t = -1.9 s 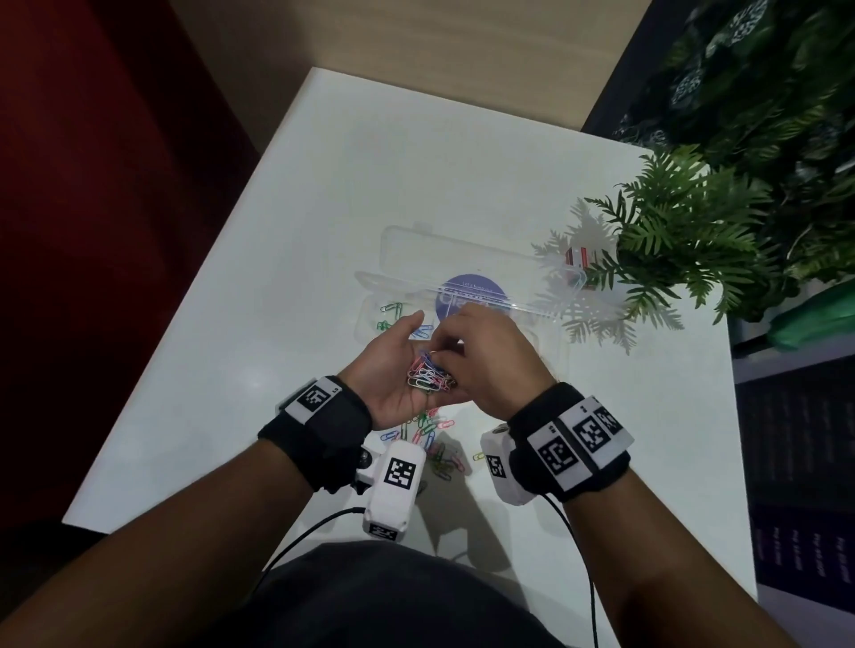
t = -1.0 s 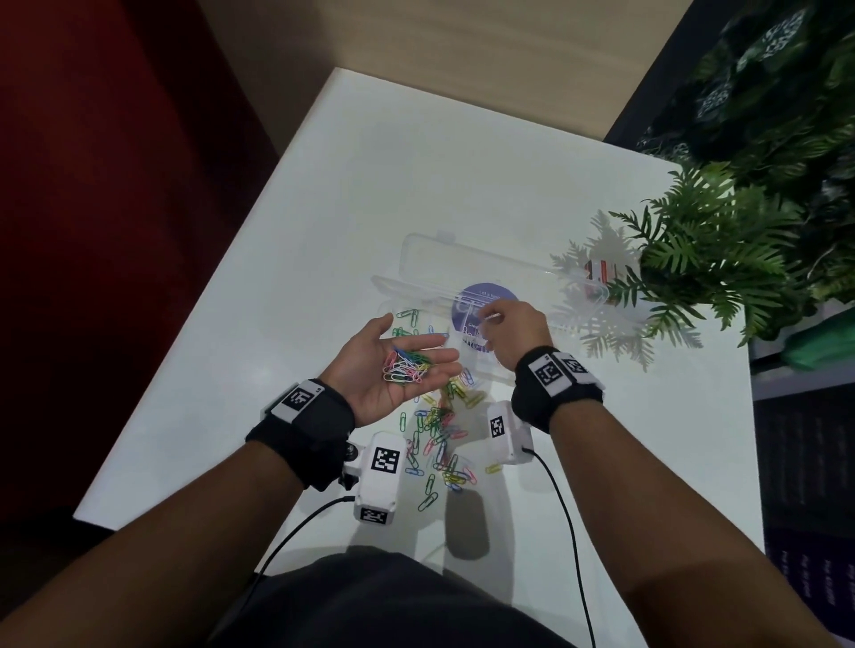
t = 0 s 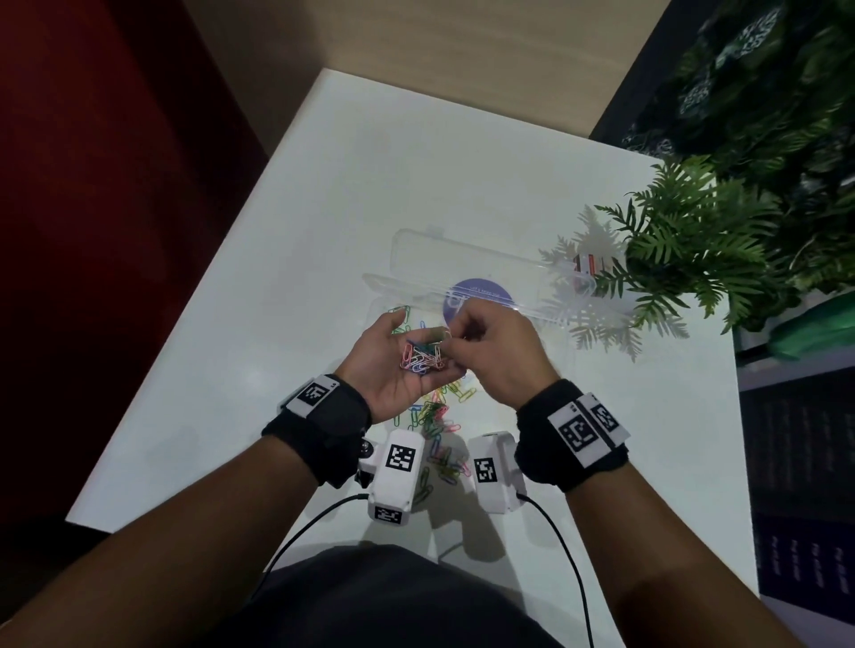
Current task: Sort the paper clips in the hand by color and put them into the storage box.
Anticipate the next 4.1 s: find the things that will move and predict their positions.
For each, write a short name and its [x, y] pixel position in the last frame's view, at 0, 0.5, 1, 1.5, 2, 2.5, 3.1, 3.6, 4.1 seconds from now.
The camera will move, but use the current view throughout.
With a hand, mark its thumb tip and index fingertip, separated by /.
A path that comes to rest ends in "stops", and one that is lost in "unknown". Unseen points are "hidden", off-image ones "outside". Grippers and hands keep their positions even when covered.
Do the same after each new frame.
handful of mixed colored paper clips: [422, 357] [422, 357] [420, 365] [402, 381] [415, 368] [393, 350] [410, 345] [418, 353] [421, 351]
left hand: [411, 311]/[463, 338] [418, 315]/[456, 339] [418, 320]/[455, 342] [407, 335]/[448, 355] [420, 334]/[447, 344] [390, 322]/[427, 332] [406, 314]/[452, 325] [415, 326]/[453, 333] [418, 324]/[458, 334]
right hand: [446, 342]/[453, 343] [437, 352]/[443, 349] [434, 357]/[421, 362] [407, 370]/[395, 364] [426, 357]/[426, 364] [480, 316]/[482, 315] [434, 345]/[426, 340] [439, 342]/[424, 335] [463, 342]/[465, 338]

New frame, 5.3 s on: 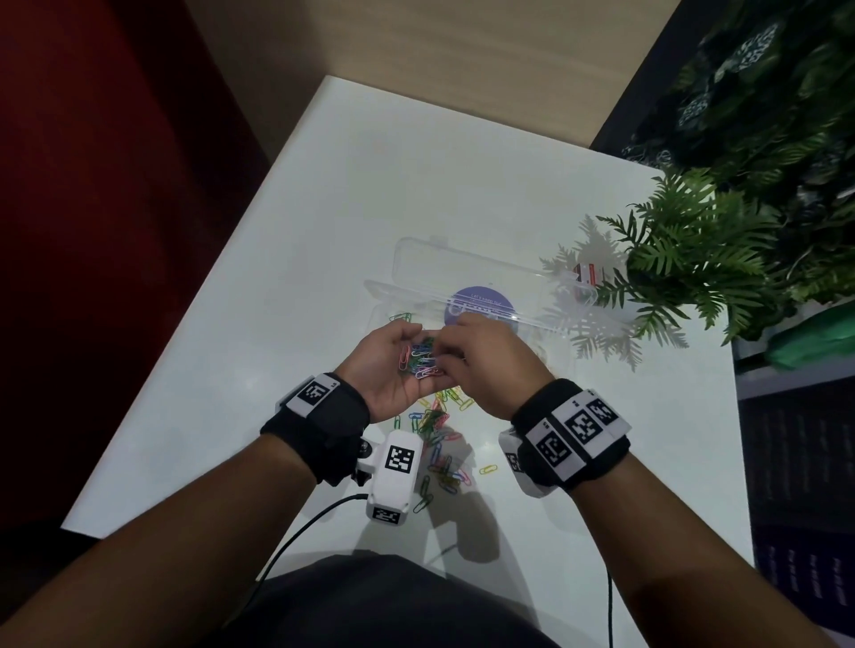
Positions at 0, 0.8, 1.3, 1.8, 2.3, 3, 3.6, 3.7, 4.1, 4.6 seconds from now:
handful of mixed colored paper clips: [419, 358] [422, 356] [408, 355] [408, 360] [407, 360] [403, 359] [405, 348] [411, 347] [412, 353] [416, 355]
left hand: [424, 328]/[452, 343] [422, 330]/[459, 341] [415, 323]/[458, 341] [414, 327]/[453, 343] [418, 331]/[436, 345] [400, 336]/[437, 346] [402, 325]/[443, 330] [406, 326]/[446, 330] [406, 319]/[452, 335] [408, 318]/[454, 338]
right hand: [441, 351]/[436, 359] [463, 344]/[467, 342] [422, 378]/[410, 376] [427, 374]/[419, 382] [431, 366]/[424, 370] [495, 321]/[494, 316] [429, 361]/[420, 352] [426, 383]/[409, 374] [424, 373]/[423, 367] [428, 376]/[424, 377]

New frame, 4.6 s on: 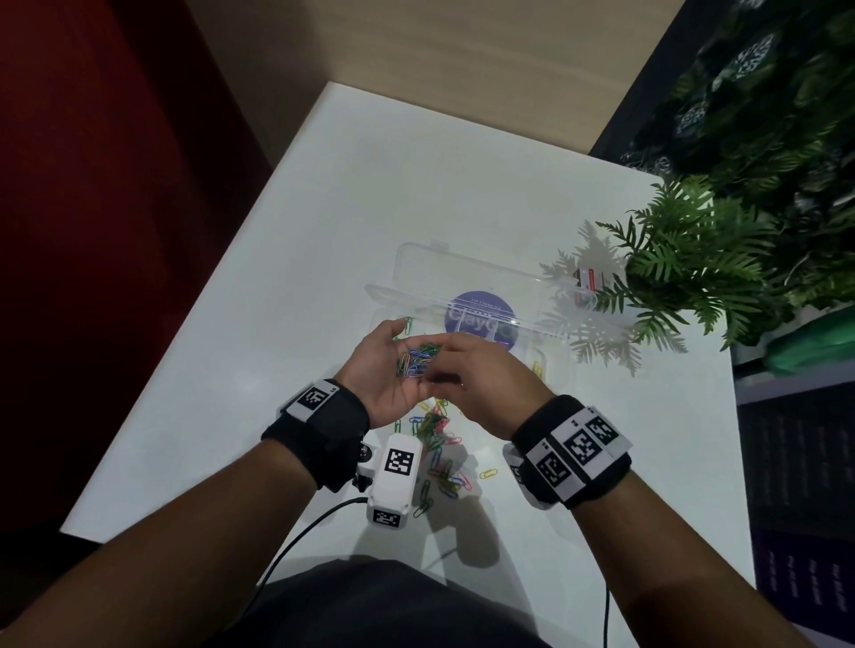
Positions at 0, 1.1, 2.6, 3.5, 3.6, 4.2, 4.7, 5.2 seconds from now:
left hand: [409, 323]/[455, 343] [407, 310]/[463, 343] [423, 321]/[462, 340] [425, 322]/[470, 340] [424, 324]/[468, 344] [436, 337]/[468, 347] [424, 334]/[465, 346] [418, 329]/[455, 343]
right hand: [429, 381]/[425, 382] [416, 360]/[432, 364] [449, 347]/[434, 343] [444, 359]/[437, 355] [445, 360]/[439, 359] [455, 348]/[462, 364] [431, 377]/[412, 374] [419, 372]/[406, 368]

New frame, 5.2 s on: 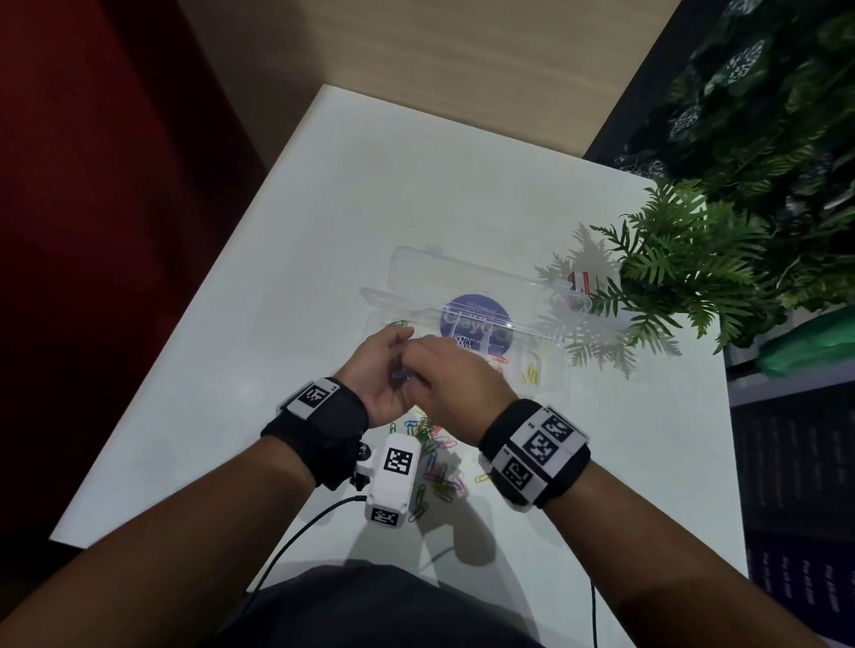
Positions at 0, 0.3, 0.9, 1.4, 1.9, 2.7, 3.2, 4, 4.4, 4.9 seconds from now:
handful of mixed colored paper clips: [399, 374] [405, 362] [377, 357] [397, 367] [410, 374] [402, 371] [357, 375] [406, 385] [419, 375] [424, 368]
small bunch of blue paper clips: hidden [450, 312] [426, 346] stops
left hand: [413, 333]/[450, 346] [399, 334]/[437, 346] [370, 332]/[406, 341] [365, 302]/[438, 342] [374, 304]/[446, 357] [371, 307]/[437, 353] [325, 317]/[386, 353] [382, 315]/[442, 359] [394, 307]/[449, 351] [408, 309]/[454, 347]
right hand: [414, 376]/[401, 372] [454, 323]/[458, 320] [443, 339]/[432, 332] [401, 352]/[394, 355] [434, 331]/[432, 335] [423, 352]/[422, 350] [400, 321]/[391, 322] [407, 360]/[414, 364] [491, 331]/[494, 335] [472, 341]/[470, 339]

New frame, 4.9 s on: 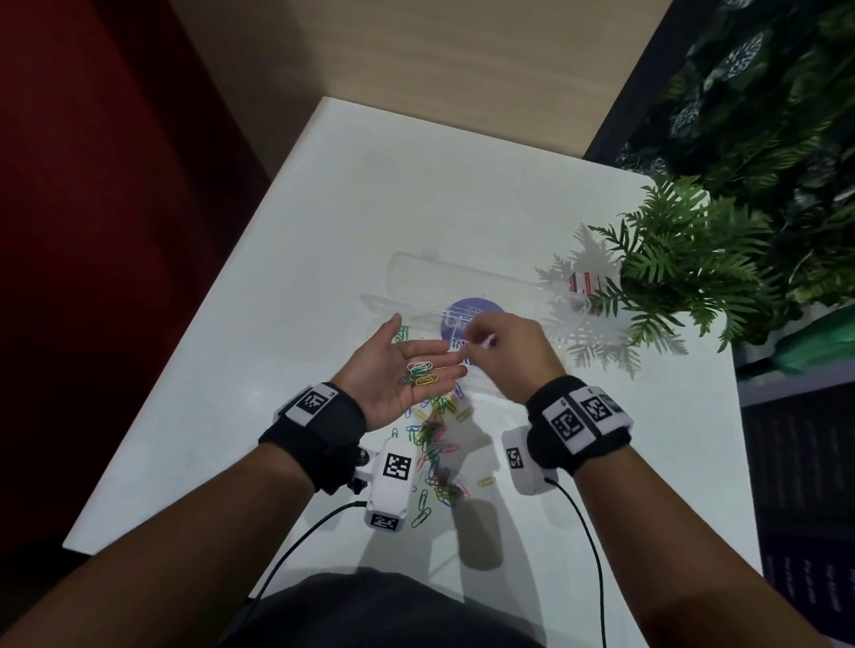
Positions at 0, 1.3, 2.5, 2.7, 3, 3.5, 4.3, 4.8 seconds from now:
handful of mixed colored paper clips: [421, 373] [436, 373] [403, 375] [375, 375] [363, 372] [374, 373] [352, 370] hidden
clear plastic-coated white paper clips: hidden hidden hidden hidden hidden [378, 376] [356, 372] [387, 364]
left hand: [403, 314]/[451, 352] [437, 333]/[470, 353] [367, 311]/[428, 348] [339, 317]/[399, 347] [324, 316]/[382, 341] [340, 313]/[404, 341] [328, 320]/[377, 346] [352, 317]/[411, 346]
right hand: [468, 344]/[467, 342] [546, 350]/[540, 351] [433, 323]/[433, 323] [412, 324]/[411, 320] [402, 326]/[398, 319] [376, 352]/[375, 359] [398, 329]/[390, 325] [384, 371]/[364, 365]

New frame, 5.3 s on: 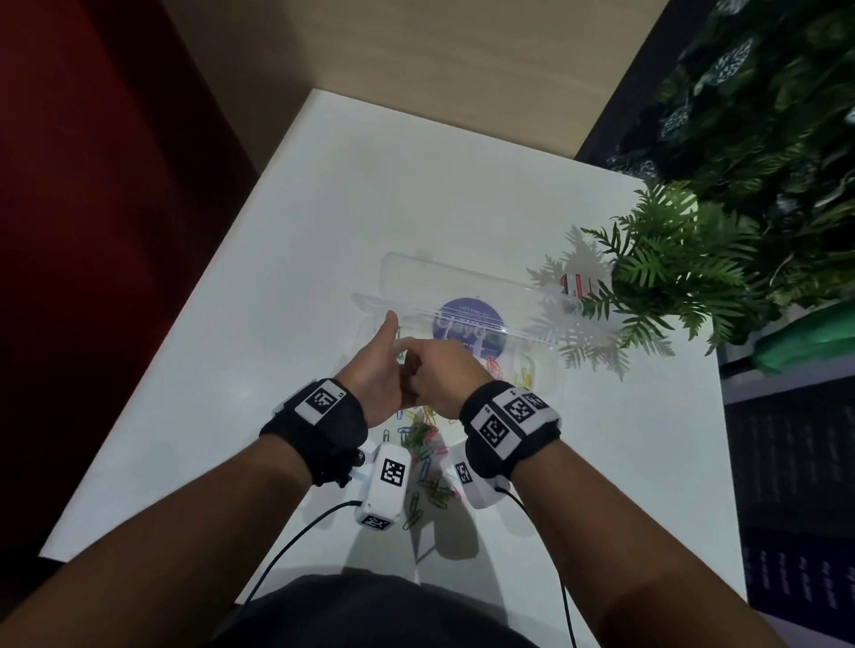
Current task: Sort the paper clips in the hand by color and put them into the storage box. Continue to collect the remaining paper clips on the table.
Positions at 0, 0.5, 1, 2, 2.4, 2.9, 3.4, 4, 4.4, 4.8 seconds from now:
large pile of colored paper clips: [425, 454] [425, 454] [425, 454] [416, 460] [408, 456] [418, 465] [407, 466] [408, 446] [413, 433] [421, 417]
clear plastic-coated white paper clips: [411, 359] [442, 352] [455, 356] stops
left hand: [397, 314]/[444, 351] [422, 333]/[435, 353] [399, 356]/[405, 360] [389, 432]/[407, 382] [375, 429]/[395, 379] [379, 490]/[390, 414] [378, 484]/[398, 423] [405, 447]/[411, 426] [399, 442]/[412, 424] [412, 404]/[419, 417]
right hand: [417, 374]/[389, 353] [441, 355]/[448, 360] [464, 353]/[465, 356] [439, 439]/[429, 392] [434, 426]/[425, 392] [453, 509]/[459, 443] [409, 510]/[416, 426] [412, 448]/[410, 433] [419, 447]/[410, 450] [422, 426]/[411, 419]

